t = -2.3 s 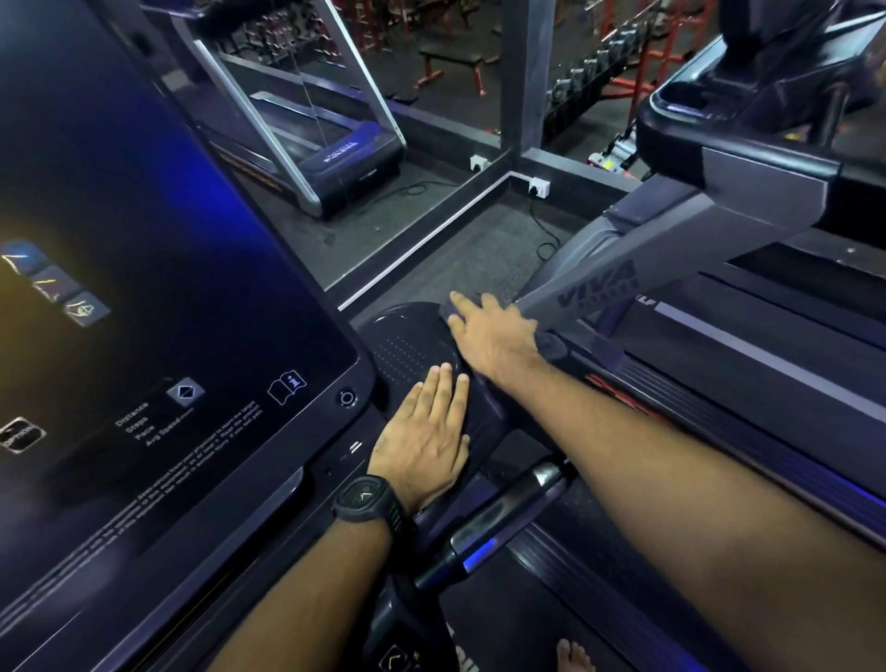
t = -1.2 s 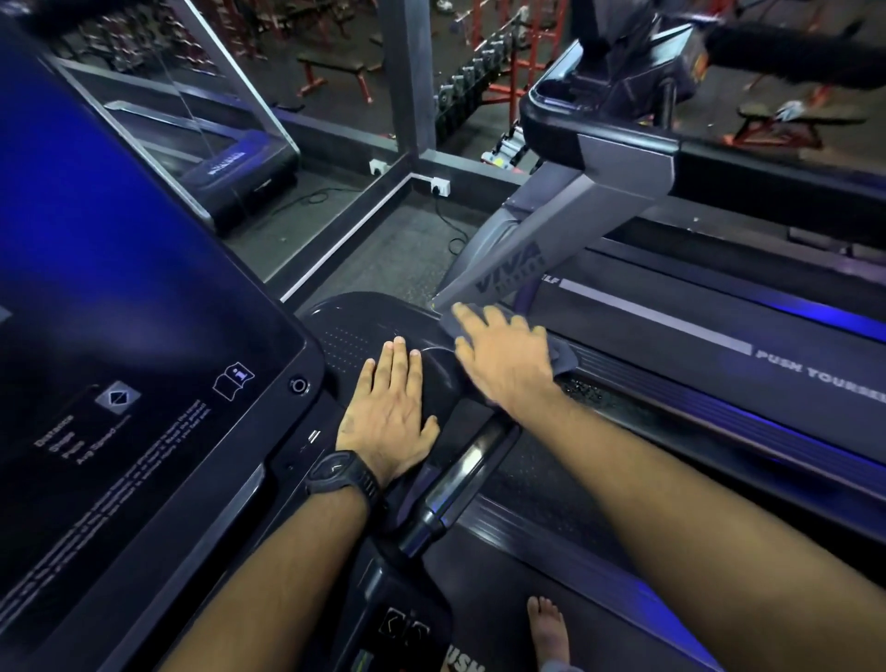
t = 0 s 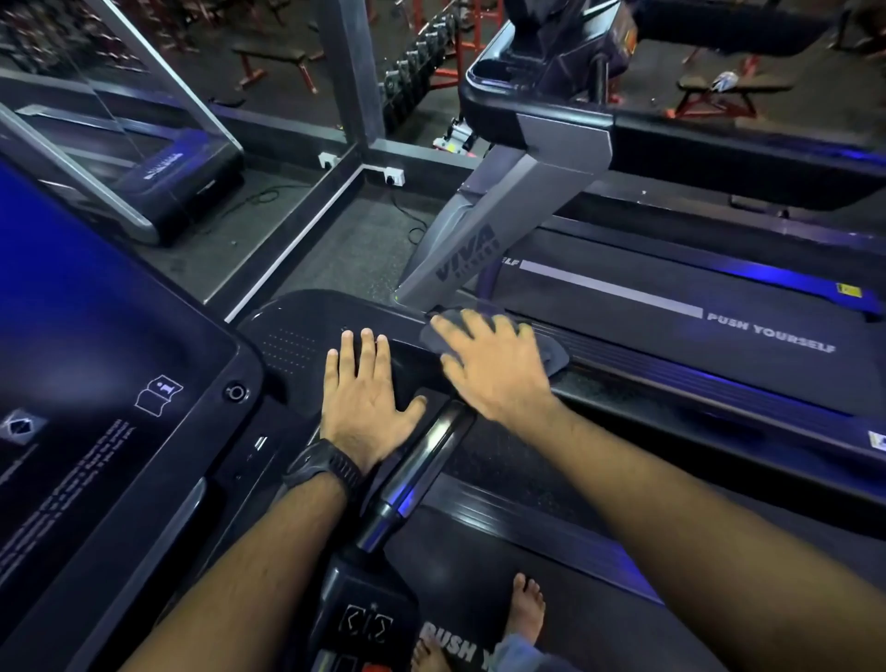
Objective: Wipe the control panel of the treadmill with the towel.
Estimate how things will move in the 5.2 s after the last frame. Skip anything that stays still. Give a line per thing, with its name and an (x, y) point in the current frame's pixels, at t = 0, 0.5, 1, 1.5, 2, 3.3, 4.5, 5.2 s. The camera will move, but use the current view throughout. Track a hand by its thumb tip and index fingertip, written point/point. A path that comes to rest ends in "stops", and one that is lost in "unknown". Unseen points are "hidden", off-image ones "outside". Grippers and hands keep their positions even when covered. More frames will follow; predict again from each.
dark grey towel: (498, 344) (514, 346) (529, 345) (520, 355) (537, 355) (578, 373) (612, 384) (611, 382)
left hand: (422, 391)/(376, 331) (435, 401)/(388, 340) (470, 405)/(411, 337) (477, 400)/(420, 337) (477, 405)/(442, 339) (487, 408)/(470, 338) (493, 418)/(487, 351) (500, 431)/(499, 357)
right hand: (448, 351)/(443, 310) (458, 363)/(458, 319) (481, 334)/(489, 297) (481, 367)/(472, 320) (491, 373)/(485, 326) (523, 379)/(532, 335) (558, 392)/(561, 345) (561, 404)/(553, 359)

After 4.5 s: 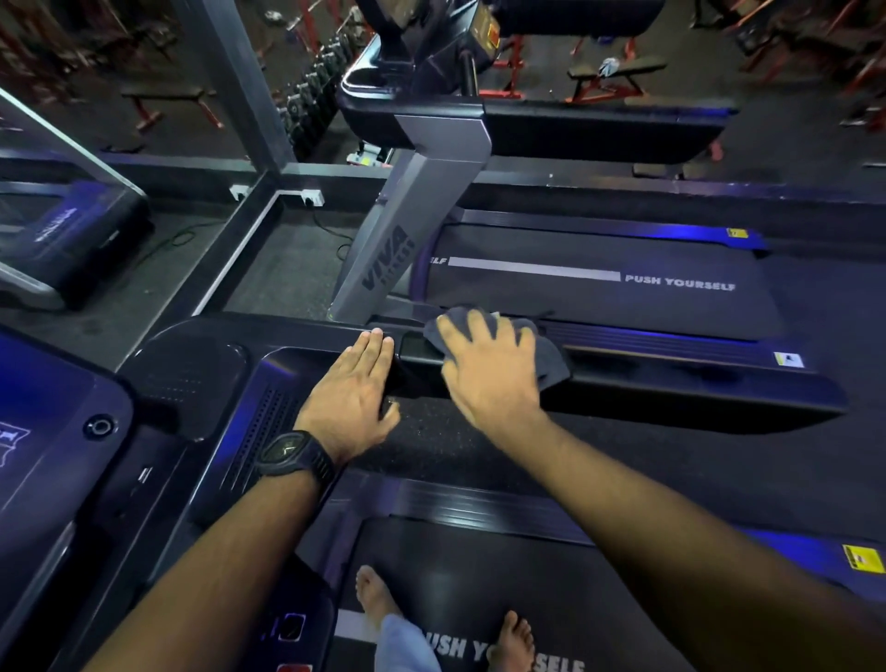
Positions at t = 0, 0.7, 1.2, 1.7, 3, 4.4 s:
dark grey towel: (498, 344) (496, 343) (543, 345) (525, 344) (564, 347) (658, 360)
left hand: (397, 400)/(382, 338) (405, 411)/(394, 341) (417, 408)/(403, 337) (429, 407)/(420, 339) (465, 414)/(459, 341) (507, 422)/(508, 348)
right hand: (451, 361)/(447, 317) (455, 372)/(443, 332) (491, 343)/(498, 306) (479, 363)/(471, 322) (539, 357)/(531, 314) (595, 366)/(591, 320)

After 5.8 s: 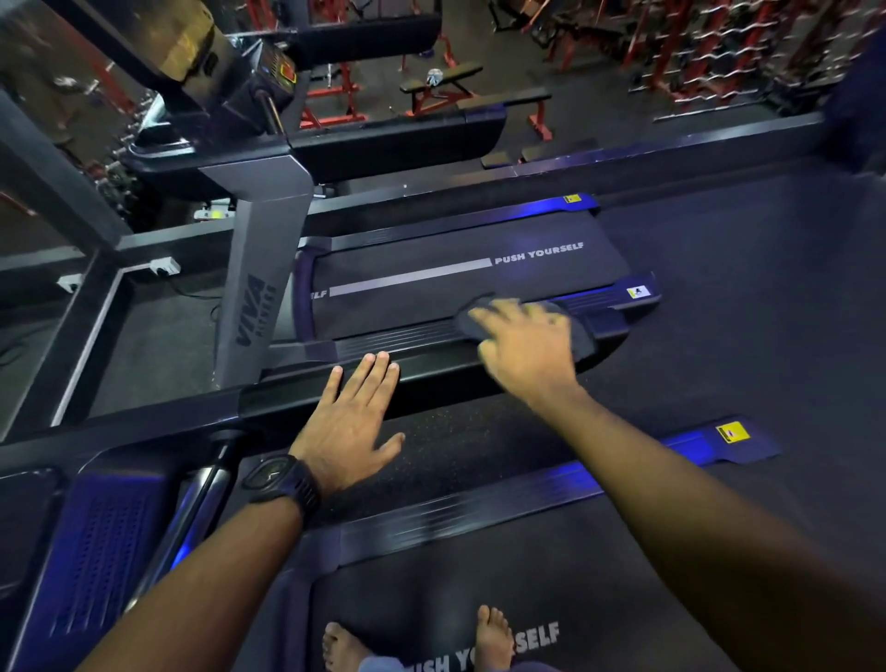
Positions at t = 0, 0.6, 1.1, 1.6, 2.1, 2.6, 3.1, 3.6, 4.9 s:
dark grey towel: (526, 326) (554, 319) (537, 326) (564, 322) (606, 317) (595, 344) (575, 357) (538, 386) (512, 385)
left hand: (404, 426)/(391, 357) (430, 421)/(420, 352) (448, 416)/(444, 346) (470, 410)/(470, 341) (501, 398)/(517, 333) (518, 371)/(544, 332) (526, 364)/(551, 331) (514, 371)/(535, 335) (483, 373)/(503, 342)
right hand: (495, 340)/(487, 309) (512, 331)/(513, 301) (503, 350)/(496, 318) (515, 346)/(515, 312) (565, 322)/(570, 296) (558, 359)/(609, 338) (566, 357)/(615, 349) (534, 372)/(578, 383) (505, 372)/(548, 385)

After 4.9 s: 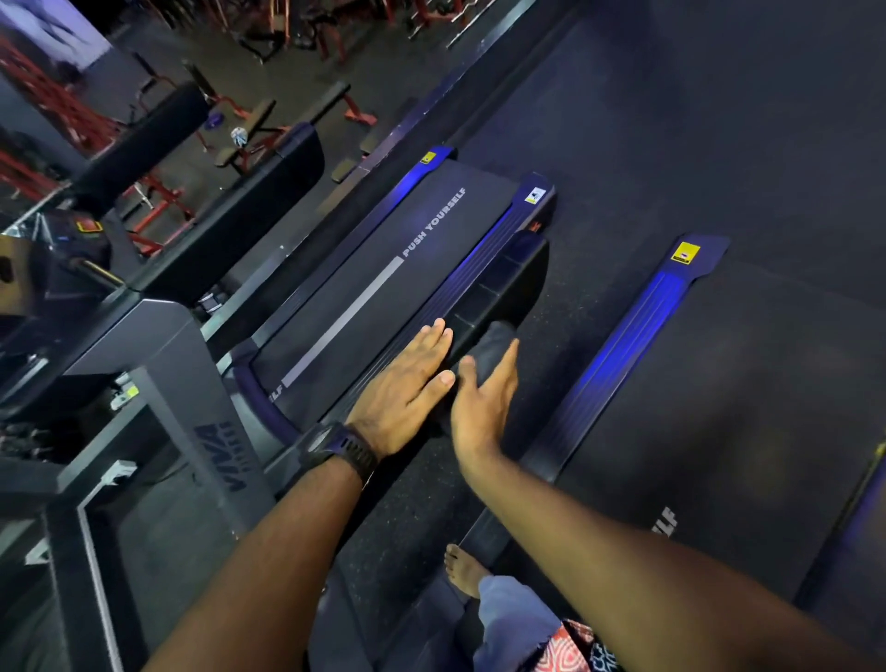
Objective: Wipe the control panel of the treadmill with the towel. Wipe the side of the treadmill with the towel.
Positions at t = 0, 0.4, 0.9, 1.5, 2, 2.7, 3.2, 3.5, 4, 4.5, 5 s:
dark grey towel: (485, 358) (470, 355) (466, 387) (462, 377) (433, 398) (411, 431) (387, 471) (382, 483) (368, 497) (345, 536) (331, 543)
left hand: (450, 371)/(448, 328) (433, 383)/(433, 341) (421, 405)/(417, 361) (411, 421)/(405, 376) (392, 432)/(389, 387) (358, 475)/(355, 428) (334, 517)/(327, 463) (322, 534)/(314, 479) (298, 564)/(289, 507) (292, 601)/(275, 543) (346, 589)/(325, 549)
right hand: (470, 352)/(515, 334) (448, 360)/(497, 327) (452, 377)/(497, 357) (450, 375)/(492, 363) (414, 405)/(461, 370) (400, 429)/(447, 397) (380, 463)/(428, 445) (364, 478)/(415, 456) (355, 492)/(405, 464) (329, 527)/(378, 505) (349, 500)/(362, 463)

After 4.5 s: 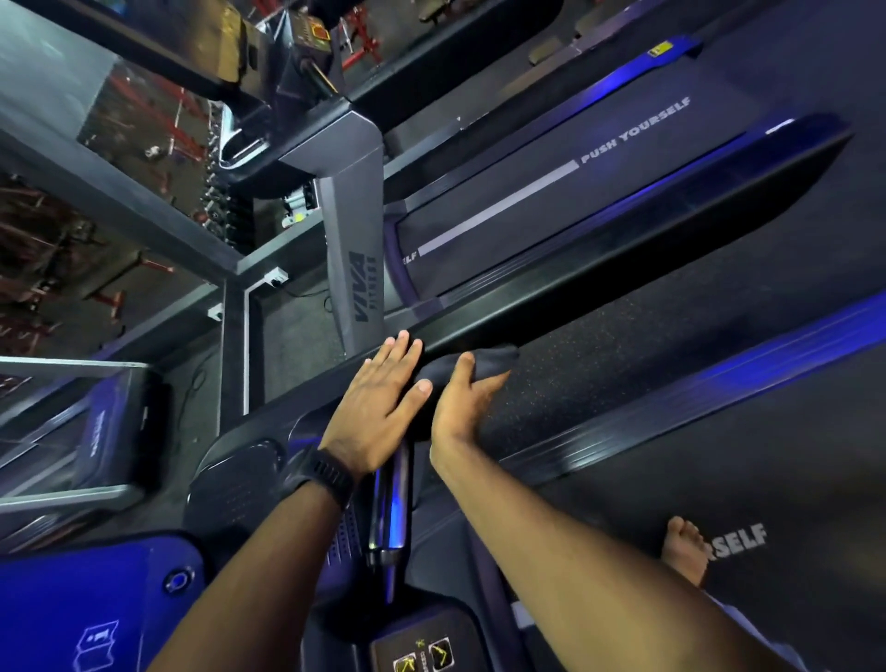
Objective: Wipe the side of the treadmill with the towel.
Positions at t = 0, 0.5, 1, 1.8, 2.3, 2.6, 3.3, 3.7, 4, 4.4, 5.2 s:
dark grey towel: (468, 367) (478, 350) (701, 208) outside outside outside (691, 131) (715, 142) (726, 129) (726, 157) (647, 204)
left hand: (426, 383)/(418, 340) (488, 383)/(472, 351) (697, 219)/(687, 198) outside outside outside (745, 90)/(720, 125) (774, 104)/(744, 142) (778, 104)/(718, 153) (754, 140)/(714, 181) (743, 140)/(684, 191)
right hand: (462, 350)/(502, 358) (508, 320)/(521, 302) (747, 158)/(716, 180) outside outside outside (647, 122)/(619, 124) (683, 146)/(654, 156) (757, 111)/(670, 143) (733, 141)/(676, 144) (660, 190)/(601, 207)

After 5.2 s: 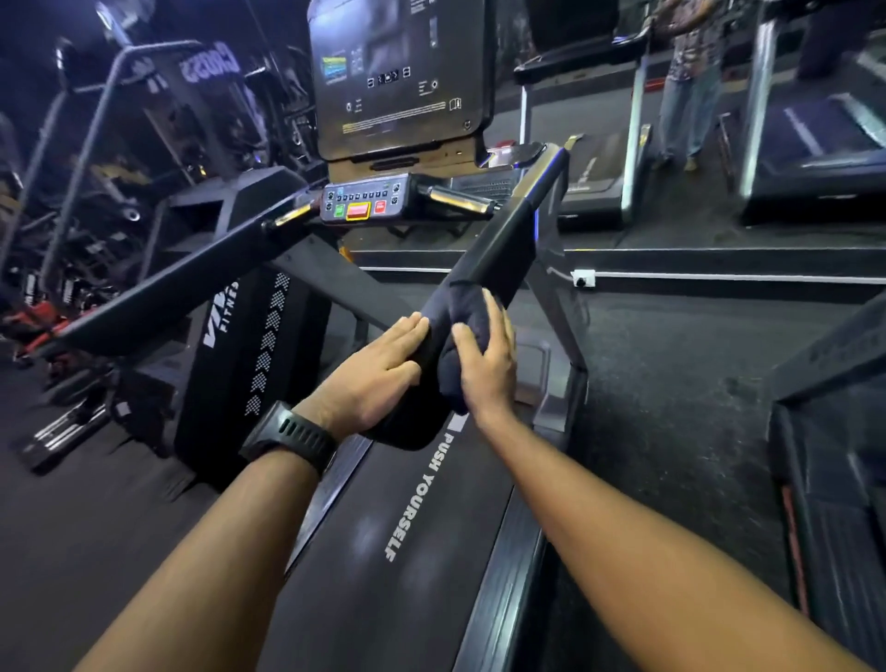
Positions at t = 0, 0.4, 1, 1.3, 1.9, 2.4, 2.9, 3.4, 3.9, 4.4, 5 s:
dark grey towel: (464, 337) (476, 320) (496, 294) (501, 270) (503, 272) (501, 271) (514, 242) (513, 237) (532, 218) (520, 229) (531, 210)
left hand: (414, 374)/(426, 319) (436, 352)/(439, 300) (448, 329)/(454, 278) (455, 318)/(459, 269) (464, 304)/(469, 257) (471, 297)/(474, 251) (482, 285)/(484, 241) (500, 268)/(491, 233) (499, 260)/(501, 218) (510, 248)/(505, 209) (522, 233)/(514, 198)
right hand: (454, 331)/(483, 298) (460, 318)/(490, 285) (482, 289)/(506, 265) (490, 265)/(511, 242) (495, 265)/(512, 235) (485, 271)/(502, 237) (510, 233)/(526, 212) (499, 247)/(505, 215) (523, 218)/(536, 197) (514, 231)/(519, 199) (520, 217)/(521, 190)

